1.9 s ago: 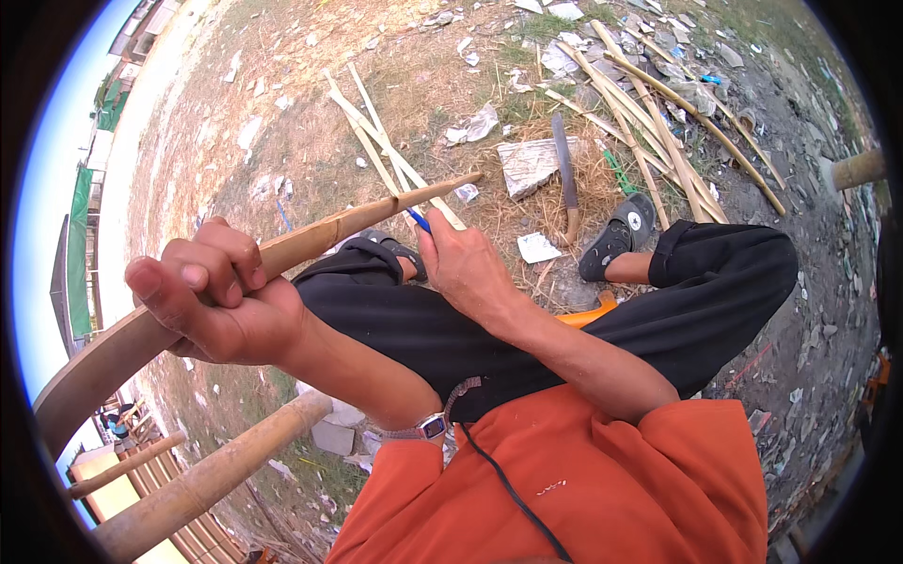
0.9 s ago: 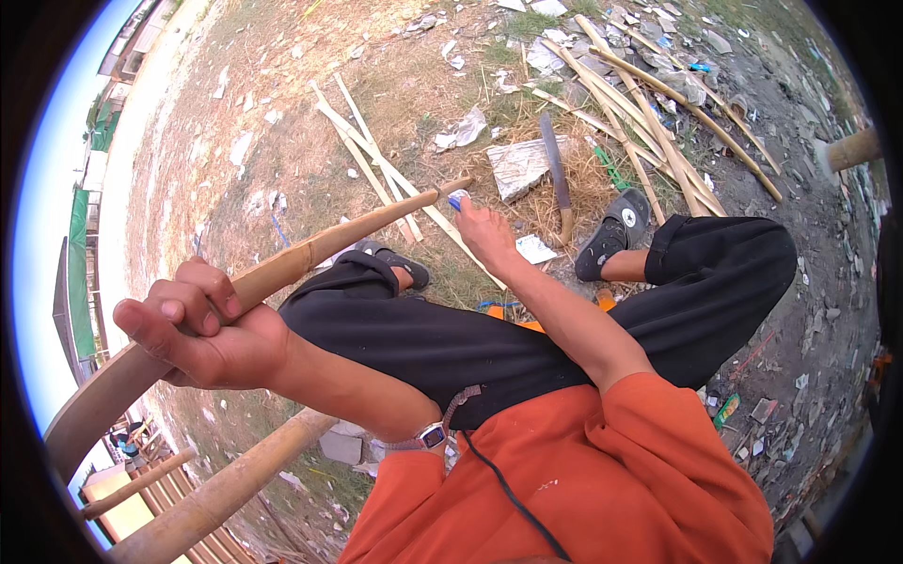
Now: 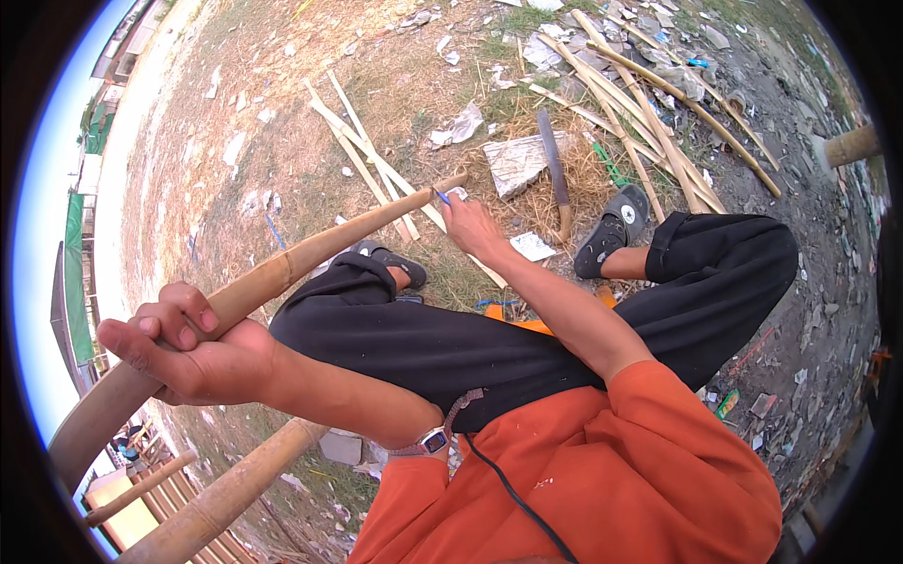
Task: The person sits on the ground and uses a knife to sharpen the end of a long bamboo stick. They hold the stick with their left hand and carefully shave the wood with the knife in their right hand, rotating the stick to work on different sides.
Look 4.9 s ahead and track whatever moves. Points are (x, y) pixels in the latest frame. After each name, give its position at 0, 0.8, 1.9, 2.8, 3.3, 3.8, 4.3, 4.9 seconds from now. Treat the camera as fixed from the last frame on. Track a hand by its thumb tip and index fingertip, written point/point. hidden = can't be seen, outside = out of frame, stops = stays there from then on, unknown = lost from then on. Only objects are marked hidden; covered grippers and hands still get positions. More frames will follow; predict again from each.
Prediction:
long split bamboo stick: (279, 272) (280, 261) (265, 267) (278, 296) (271, 305) (270, 305) (256, 310) (265, 302)
blue-handled utility knife: (443, 197) (454, 196) (491, 194) (472, 185) (469, 194) (456, 203) (451, 207) (463, 191)
left hand: (100, 329)/(142, 331) (90, 340)/(144, 333) (108, 359)/(154, 348) (171, 448)/(202, 419) (179, 445)/(207, 419) (176, 439)/(208, 420) (158, 414)/(197, 398) (157, 411)/(194, 401)
right hand: (452, 206)/(462, 206) (461, 203)/(469, 203) (489, 196)/(496, 197) (473, 194)/(481, 194) (474, 202)/(482, 200) (465, 209)/(471, 212) (457, 213)/(464, 218) (472, 192)/(484, 200)

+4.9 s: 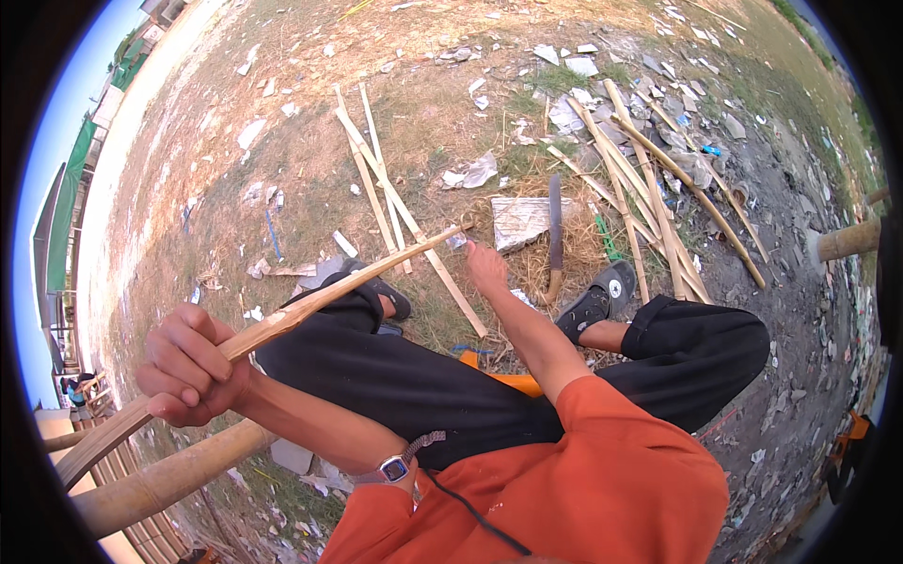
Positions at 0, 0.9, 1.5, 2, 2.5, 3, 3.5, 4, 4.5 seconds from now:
long split bamboo stick: (279, 321) (285, 315) (283, 327) (280, 331) (240, 293) (251, 277) (256, 297) (277, 302) (301, 327)
blue-handled utility knife: (464, 240) (474, 242) (488, 252) (476, 248) (505, 220) (463, 267) (409, 260) (399, 271) (388, 291)
left hand: (155, 402)/(190, 397) (150, 400)/(185, 399) (161, 440)/(191, 429) (162, 430)/(190, 422) (130, 281)/(175, 294) (96, 280)/(189, 185) (94, 344)/(186, 233) (110, 364)/(189, 260) (159, 434)/(211, 325)
right hand: (473, 242)/(482, 251) (476, 242)/(484, 255) (486, 249)/(492, 259) (479, 253)/(490, 261) (501, 231)/(509, 237) (468, 294)/(470, 276) (415, 286)/(427, 276) (404, 301)/(415, 288) (401, 327)/(412, 312)

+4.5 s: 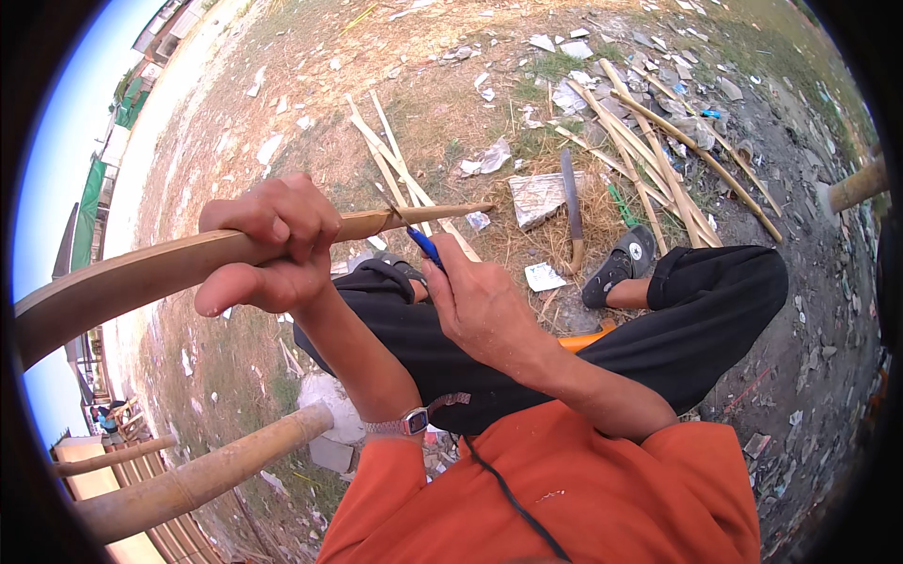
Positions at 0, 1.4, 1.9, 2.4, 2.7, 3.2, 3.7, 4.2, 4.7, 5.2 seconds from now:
long split bamboo stick: (350, 226) (334, 234) (334, 236) (350, 234) (358, 234) (332, 223) (326, 232) (323, 228) (323, 248) (319, 249)
blue-handled utility knife: (419, 240) (415, 241) (461, 239) (422, 245) (442, 237) (452, 230) (455, 229) (475, 227) (399, 256) (435, 244)
left hand: (199, 334)/(266, 233) (201, 304)/(257, 245) (200, 295)/(267, 241) (206, 295)/(265, 238) (199, 288)/(268, 238) (172, 248)/(229, 221) (173, 255)/(230, 227) (169, 252)/(225, 224) (185, 336)/(235, 268) (189, 343)/(238, 273)
right hand: (433, 271)/(442, 258) (425, 269)/(436, 258) (460, 259)/(469, 253) (439, 271)/(450, 263) (454, 260)/(463, 250) (455, 251)/(465, 248) (462, 248)/(470, 242) (477, 241)/(484, 238) (417, 280)/(430, 270) (439, 271)/(453, 263)

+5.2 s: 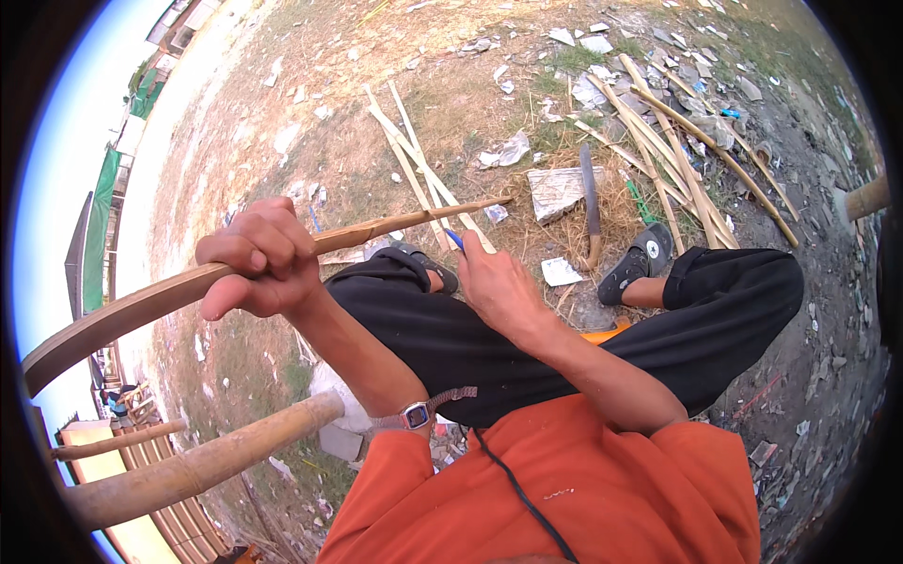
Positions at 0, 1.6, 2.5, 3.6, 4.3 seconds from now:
long split bamboo stick: (334, 238) (321, 227) (334, 222) (323, 192) (372, 214)
blue-handled utility knife: (451, 235) (510, 245) (498, 229) (476, 207) (461, 228)
left hand: (203, 328)/(253, 260) (190, 284)/(240, 238) (183, 268)/(236, 225) (183, 210)/(223, 155) (185, 296)/(234, 213)
right hand: (455, 263)/(469, 256) (506, 260)/(515, 258) (492, 237)/(501, 236) (477, 226)/(489, 226) (462, 253)/(475, 248)

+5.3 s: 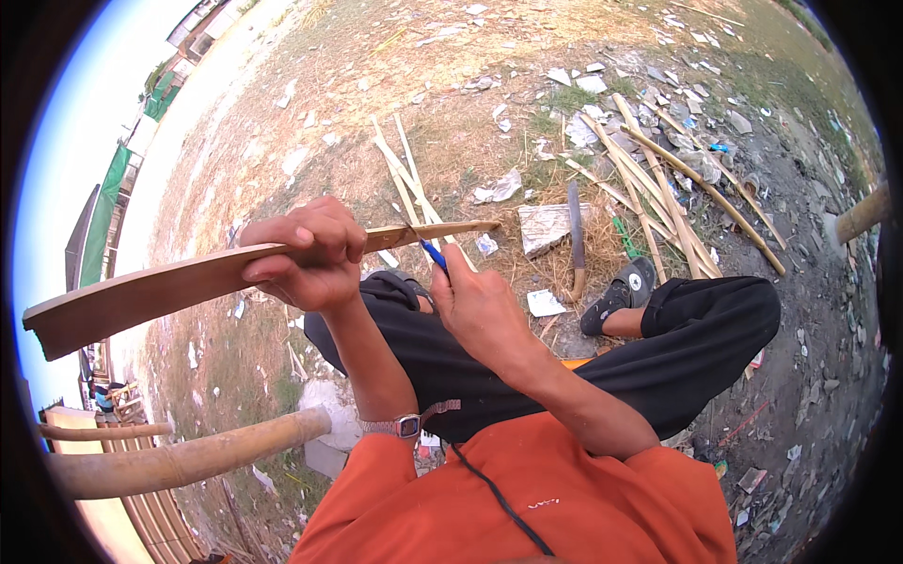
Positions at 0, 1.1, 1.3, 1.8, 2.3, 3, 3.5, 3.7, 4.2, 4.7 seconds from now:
long split bamboo stick: (374, 240) (400, 262) (400, 253) (396, 229) (369, 234) (358, 255) (365, 253) (376, 255) (378, 256) (369, 254)
blue-handled utility knife: (429, 250) (459, 276) (477, 268) (446, 250) (443, 252) (442, 252) (479, 260) (443, 274) (450, 266) (475, 260)
left hand: (243, 281)/(302, 226) (280, 345)/(332, 274) (276, 346)/(331, 273) (250, 310)/(318, 245) (226, 307)/(281, 241) (228, 324)/(278, 265) (233, 331)/(298, 279) (242, 338)/(311, 284) (239, 336)/(307, 285) (235, 332)/(299, 281)
right hand: (436, 273)/(450, 266) (459, 293)/(470, 288) (472, 284)/(483, 280) (462, 270)/(471, 263) (445, 266)/(455, 262) (455, 268)/(466, 266) (478, 271)/(488, 270) (452, 284)/(463, 282) (459, 285)/(470, 283) (472, 269)/(482, 268)

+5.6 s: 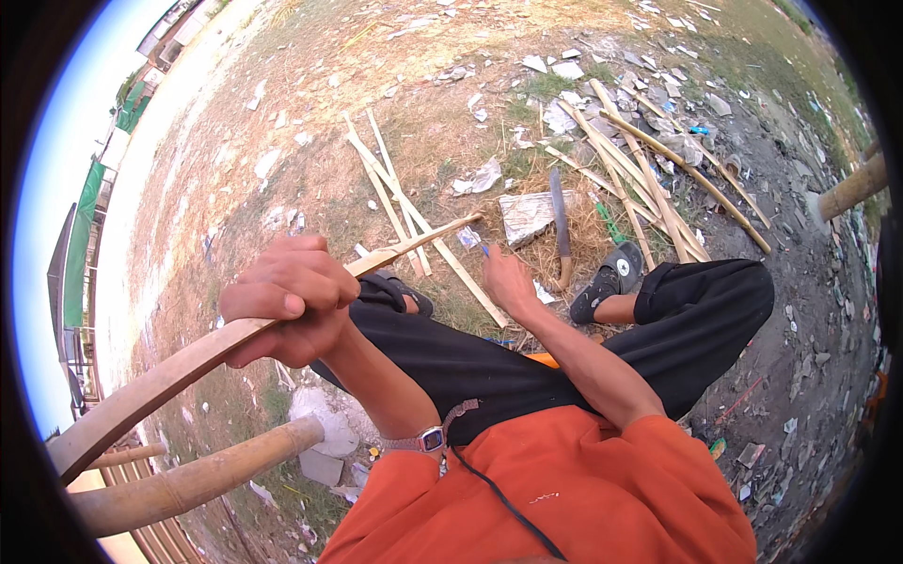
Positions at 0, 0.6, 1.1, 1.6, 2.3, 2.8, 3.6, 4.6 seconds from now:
long split bamboo stick: (364, 264) (370, 256) (354, 256) (339, 254) (371, 252) (361, 267) (372, 268) (373, 263)
blue-handled utility knife: (484, 250) (446, 241) (447, 237) (448, 228) (552, 261) (432, 262) (436, 267) (466, 248)
left hand: (223, 359)/(284, 288) (225, 370)/(296, 307) (203, 352)/(261, 299) (200, 345)/(253, 291) (221, 344)/(283, 282) (225, 372)/(294, 312) (229, 376)/(303, 314) (230, 373)/(309, 309)
right hand: (487, 260)/(495, 258) (457, 255)/(465, 254) (455, 250)/(465, 247) (456, 244)/(463, 240) (521, 239)/(525, 239) (447, 264)/(452, 287) (448, 269)/(453, 289) (468, 249)/(471, 265)

